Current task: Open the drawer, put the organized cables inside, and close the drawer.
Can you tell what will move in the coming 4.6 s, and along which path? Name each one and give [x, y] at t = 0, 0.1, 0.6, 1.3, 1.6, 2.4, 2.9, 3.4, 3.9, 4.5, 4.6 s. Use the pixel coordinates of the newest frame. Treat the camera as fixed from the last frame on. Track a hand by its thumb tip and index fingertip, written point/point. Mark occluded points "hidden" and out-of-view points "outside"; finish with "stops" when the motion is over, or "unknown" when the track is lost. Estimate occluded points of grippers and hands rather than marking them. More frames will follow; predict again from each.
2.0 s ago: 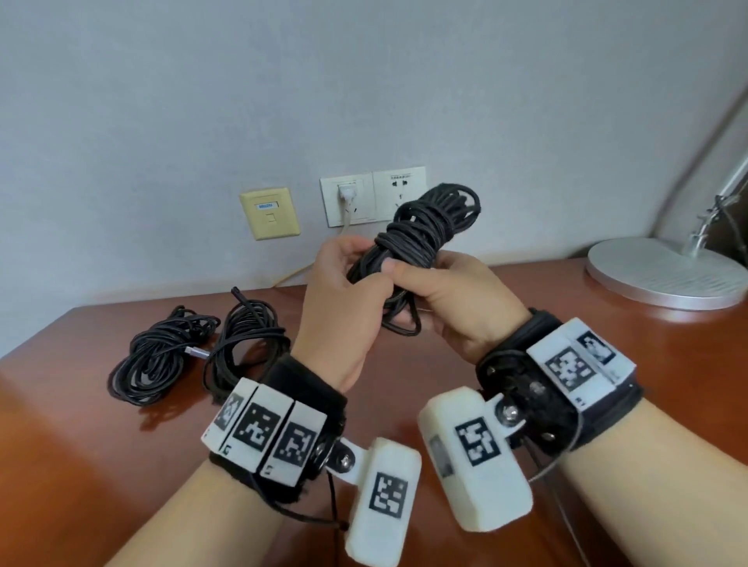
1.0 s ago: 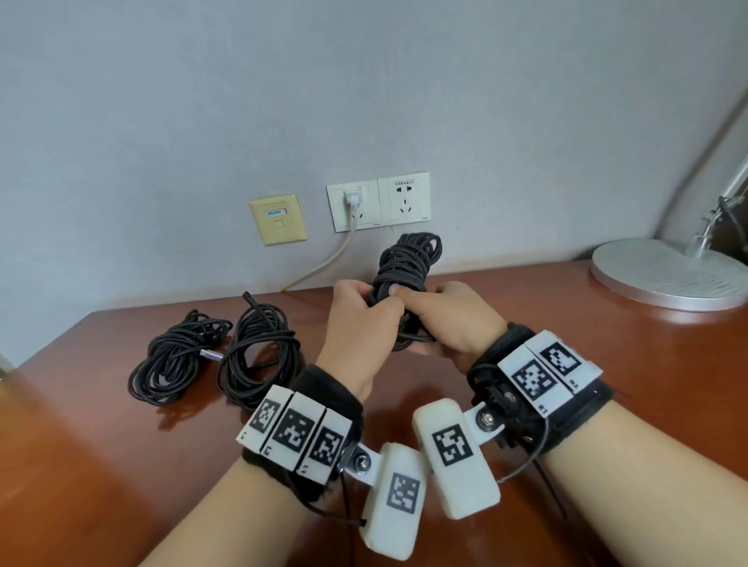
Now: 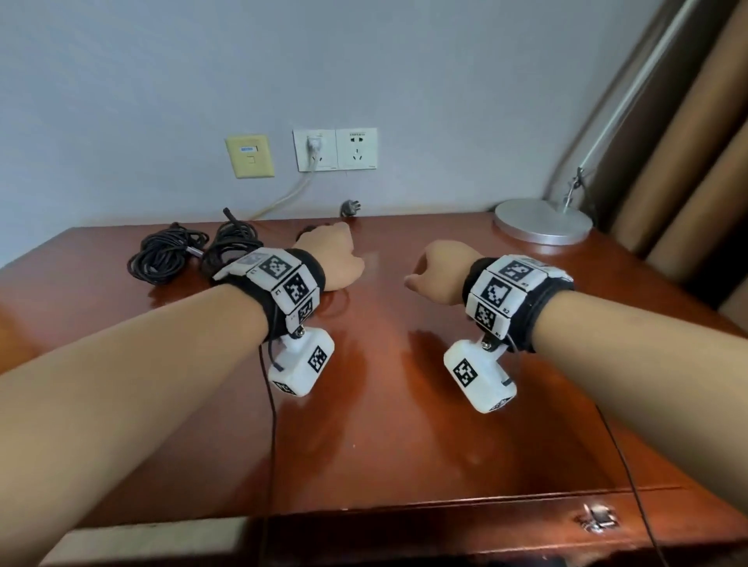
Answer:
tightly wrapped black cable: [309, 236] [319, 251] stops
wooden drawer with ring pull: [573, 523] [573, 523] [573, 523] [573, 523] [581, 517] [579, 510] outside outside outside stops
left hand: [359, 259]/[349, 250] [378, 271]/[369, 263] [543, 512]/[545, 511] outside/[512, 527] outside/[511, 524] outside/[544, 544] outside outside outside outside outside
right hand: [407, 276]/[427, 286] [417, 289]/[436, 302] [598, 497]/[621, 508] [618, 528]/outside [618, 531]/[628, 562] [616, 529]/[621, 556] outside outside outside outside outside

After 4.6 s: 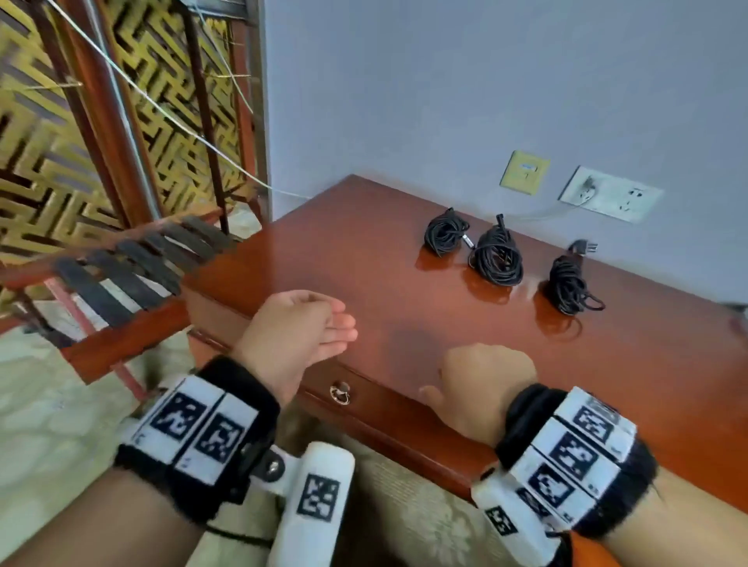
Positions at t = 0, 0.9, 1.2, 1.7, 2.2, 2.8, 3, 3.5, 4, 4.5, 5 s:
tightly wrapped black cable: [569, 284] [569, 284] [569, 284] [569, 284] [569, 284] [569, 284] [569, 284] [569, 284] [569, 284] [572, 261] [557, 257]
small black cable bundle: [445, 233] [445, 233] [451, 226] [458, 242] [542, 251] outside outside outside hidden hidden hidden
round black cable coil: [497, 256] [497, 256] [493, 245] [492, 263] [589, 261] outside outside outside outside stops
left hand: [326, 307]/[344, 305] [471, 200]/[460, 187] [457, 230]/[439, 210] [453, 249]/[448, 230] [551, 262]/[535, 245] outside outside outside [665, 432]/[647, 393] [531, 269]/[527, 256] [522, 268]/[549, 251]
right hand: [422, 378]/[460, 389] [521, 233]/[548, 235] [479, 229]/[527, 222] [470, 262]/[522, 258] [556, 252]/[626, 278] outside outside outside [725, 443]/outside [560, 266]/[598, 267] [541, 291]/[555, 288]

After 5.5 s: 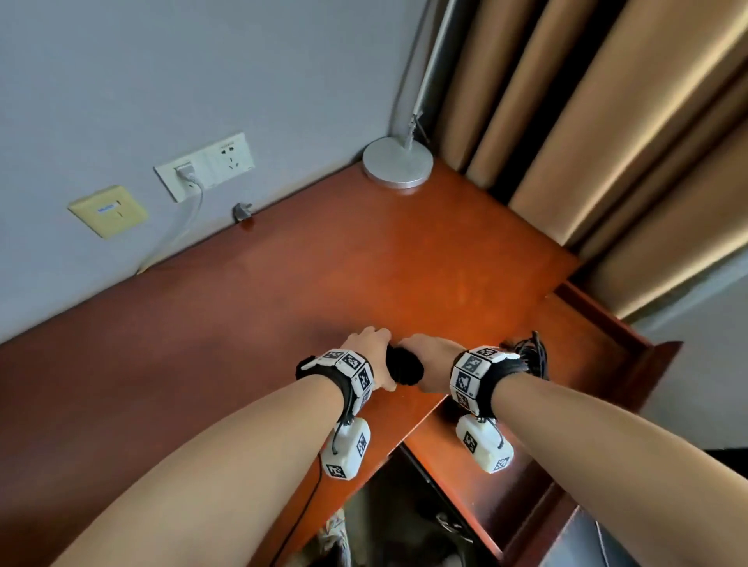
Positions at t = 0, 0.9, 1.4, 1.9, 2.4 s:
tightly wrapped black cable: [403, 364] [698, 467] [698, 467] hidden hidden
wooden drawer with ring pull: [549, 403] [561, 417] [546, 394] [505, 358] [493, 356]
left hand: [401, 392]/[392, 351] [532, 466]/[516, 439] [543, 461]/[515, 420] [453, 415]/[436, 355] [437, 396]/[432, 347]
right hand: [424, 384]/[411, 373] [580, 453]/[590, 409] [553, 426]/[583, 385] [505, 388]/[492, 327] [503, 363]/[475, 332]

